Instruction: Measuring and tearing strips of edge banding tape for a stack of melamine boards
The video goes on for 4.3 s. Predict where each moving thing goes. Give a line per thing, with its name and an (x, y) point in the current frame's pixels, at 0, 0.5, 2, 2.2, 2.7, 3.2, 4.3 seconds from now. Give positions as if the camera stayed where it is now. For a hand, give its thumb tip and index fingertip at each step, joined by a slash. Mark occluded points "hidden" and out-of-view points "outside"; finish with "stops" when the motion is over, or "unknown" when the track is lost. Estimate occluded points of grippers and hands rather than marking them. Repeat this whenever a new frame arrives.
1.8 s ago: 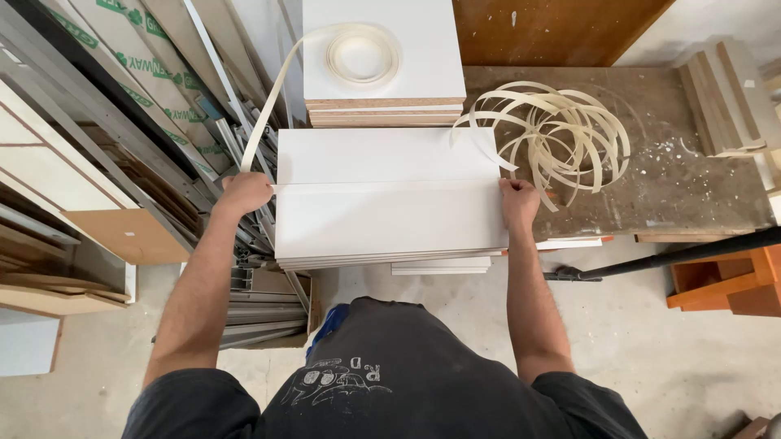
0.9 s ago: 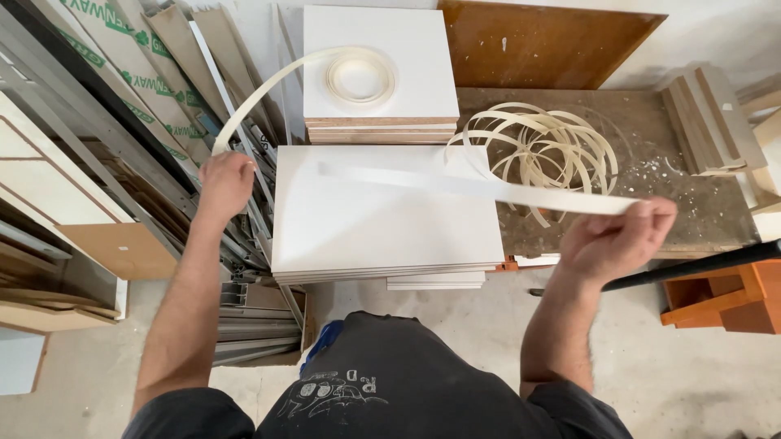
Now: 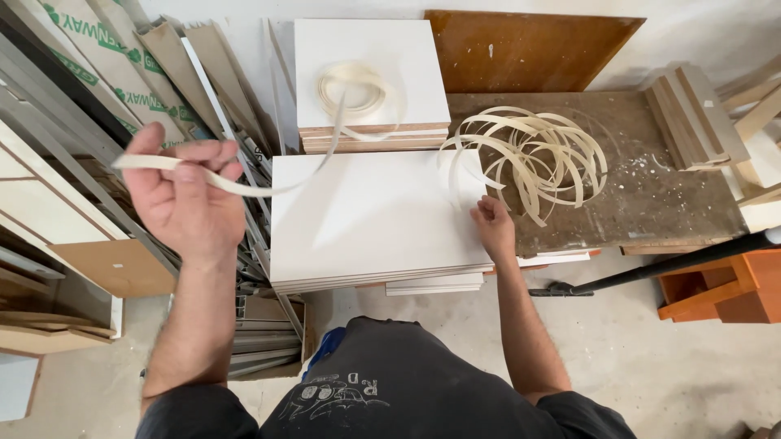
edge banding strip: hidden hidden (376, 205) (376, 206) (378, 205) (345, 279) (459, 167)
left hand: (184, 163)/(154, 130) (392, 267)/(401, 258) (264, 209)/(261, 218) (261, 209)/(260, 220) (257, 209)/(252, 228) (256, 199)/(246, 209) (278, 203)/(302, 174)
right hand: (475, 211)/(482, 199) (420, 276)/(423, 239) (483, 197)/(492, 194) (483, 197)/(492, 194) (482, 197)/(491, 193) (417, 350)/(425, 349) (456, 213)/(463, 205)

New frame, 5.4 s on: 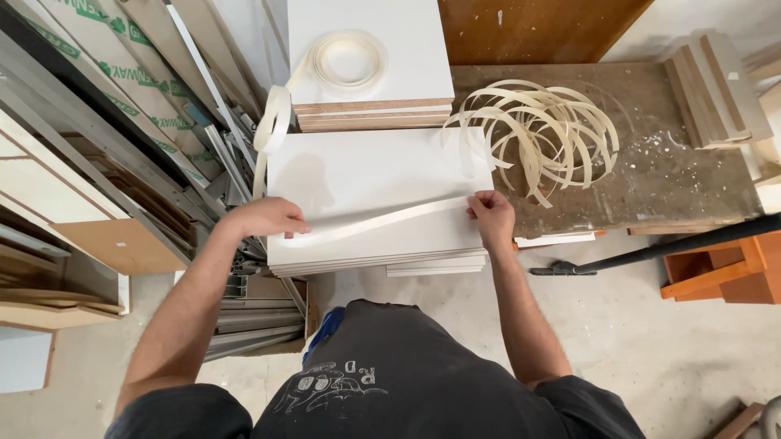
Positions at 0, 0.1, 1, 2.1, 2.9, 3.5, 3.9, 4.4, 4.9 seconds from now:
edge banding strip: hidden hidden (382, 200) (503, 177) (472, 133) hidden hidden hidden hidden
edge banding strip: hidden hidden hidden hidden hidden hidden (383, 185) (385, 172) (380, 167)
left hand: (309, 228)/(302, 233) (296, 237)/(289, 238) (265, 203)/(262, 214) (242, 167)/(245, 182) (185, 159)/(252, 133) (391, 251)/(373, 257) (287, 185)/(279, 187) (279, 172)/(270, 178) (263, 168)/(261, 173)
right hand: (471, 200)/(475, 198) (483, 198)/(486, 195) (497, 191)/(502, 190) (663, 219)/(676, 212) (489, 188)/(497, 178) (449, 212)/(443, 222) (487, 188)/(486, 190) (495, 168)/(494, 168) (494, 167)/(496, 168)

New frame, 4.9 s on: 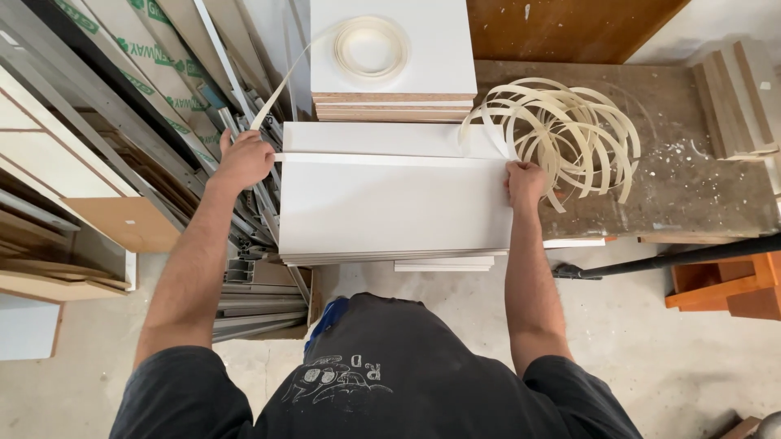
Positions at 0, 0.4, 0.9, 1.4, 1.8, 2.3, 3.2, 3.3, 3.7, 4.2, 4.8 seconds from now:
edge banding strip: (393, 160) (394, 158) (335, 242) (523, 140) (491, 122) (515, 72) (489, 116) stops
edge banding strip: hidden hidden hidden hidden hidden hidden (393, 180) (395, 175) (393, 148) stops
left hand: (274, 153)/(272, 158) (274, 153)/(273, 157) (266, 132)/(257, 149) (272, 126)/(277, 133) (247, 41)/(262, 27) (347, 93)/(340, 42) (318, 185)/(307, 190) (303, 171)/(291, 172) (279, 149)/(274, 152) (280, 141)/(276, 146) (277, 138)/(275, 140)
right hand: (509, 166)/(511, 167) (510, 166)/(511, 166) (404, 356)/(405, 350) (688, 181)/(682, 198) (557, 175)/(558, 180) (564, 158)/(560, 154) (480, 184)/(479, 188) (486, 177)/(481, 182) (504, 145)/(500, 145) stops

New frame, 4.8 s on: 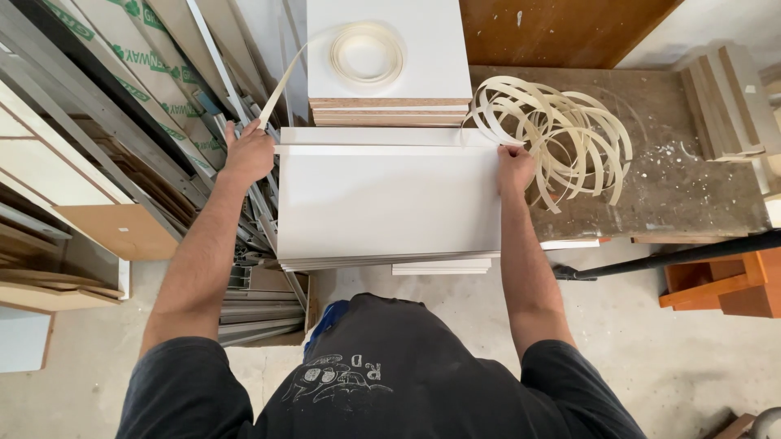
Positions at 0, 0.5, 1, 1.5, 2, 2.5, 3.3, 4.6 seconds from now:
roll of edge banding tape: (367, 55) (361, 58) (358, 57) (361, 56) (365, 53) (351, 56) (360, 58) (369, 62)
edge banding strip: (388, 150) (346, 223) (291, 247) (407, 146) (408, 162) (361, 210) (474, 273) (577, 247)
left hand: (272, 145)/(270, 146) (253, 130)/(249, 140) (258, 123)/(262, 129) (263, 141)/(265, 149) (278, 140)/(274, 139) (272, 137)/(266, 140) (254, 160)/(248, 133) (585, 237)/(588, 231)
right hand: (498, 149)/(499, 151) (413, 302)/(426, 313) (358, 364)/(351, 360) (559, 152)/(560, 156) (558, 183)/(557, 185) (466, 299)/(470, 308) (578, 299)/(580, 300) (610, 193)/(612, 195)

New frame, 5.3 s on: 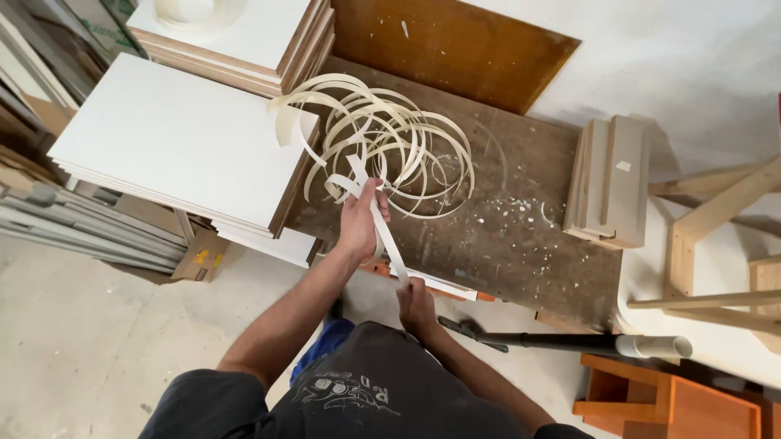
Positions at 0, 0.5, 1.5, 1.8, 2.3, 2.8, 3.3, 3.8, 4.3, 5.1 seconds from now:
edge banding strip: (364, 201) (336, 194) (268, 236) (253, 212) (312, 211) (290, 204) (284, 189) (307, 205) (299, 208) (233, 206)
edge banding strip: (384, 232) (366, 250) hidden hidden hidden hidden hidden hidden hidden hidden
edge banding strip: hidden hidden (347, 100) (305, 103) (319, 236) hidden hidden hidden hidden hidden
edge banding strip: hidden hidden hidden hidden hidden (372, 118) (410, 79) (324, 211) hidden hidden
edge banding strip: hidden hidden hidden hidden hidden hidden hidden hidden (355, 229) (431, 256)
left hand: (371, 182)/(382, 185) (341, 192)/(362, 194) (274, 235)/(288, 222) (249, 202)/(268, 204) (316, 205)/(336, 201) (298, 217)/(304, 214) (293, 197)/(299, 196) (277, 188)/(319, 184) (303, 181)/(309, 175) (225, 190)/(261, 194)
right hand: (399, 287)/(407, 282) (375, 303)/(388, 294) (360, 122)/(356, 121) (322, 193)/(316, 187) (320, 203)/(325, 203) (393, 170)/(366, 158) (422, 79)/(416, 78) (335, 215)/(335, 209) (385, 209)/(387, 207) (460, 180)/(450, 182)

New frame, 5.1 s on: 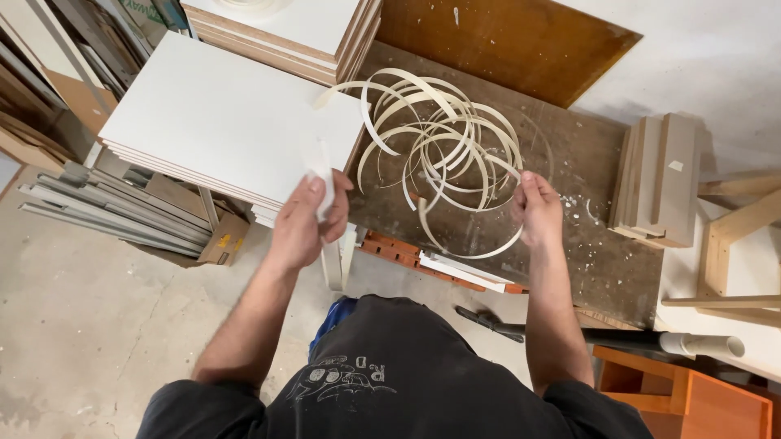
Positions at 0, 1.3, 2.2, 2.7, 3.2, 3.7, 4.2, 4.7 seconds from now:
edge banding strip: (366, 110) (367, 114) (376, 205) (370, 178) hidden hidden hidden hidden
edge banding strip: (325, 195) (338, 208) (361, 168) (360, 171) (384, 208) (351, 209) (335, 216) (381, 182)
edge banding strip: hidden hidden (360, 84) (360, 84) (360, 84) (360, 84) (385, 65) (461, 180)
left hand: (319, 179)/(350, 184) (334, 204)/(355, 196) (359, 134)/(373, 144) (371, 143)/(378, 155) (406, 214)/(400, 221) (356, 206)/(367, 209) (344, 223)/(353, 220) (386, 176)/(400, 180)
right hand: (529, 174)/(518, 176) (393, 166)/(395, 158) (392, 270)/(397, 276) (397, 259)/(397, 257) (391, 197)/(393, 191) (357, 151)/(352, 145) (348, 70)/(347, 67) (509, 114)/(519, 76)

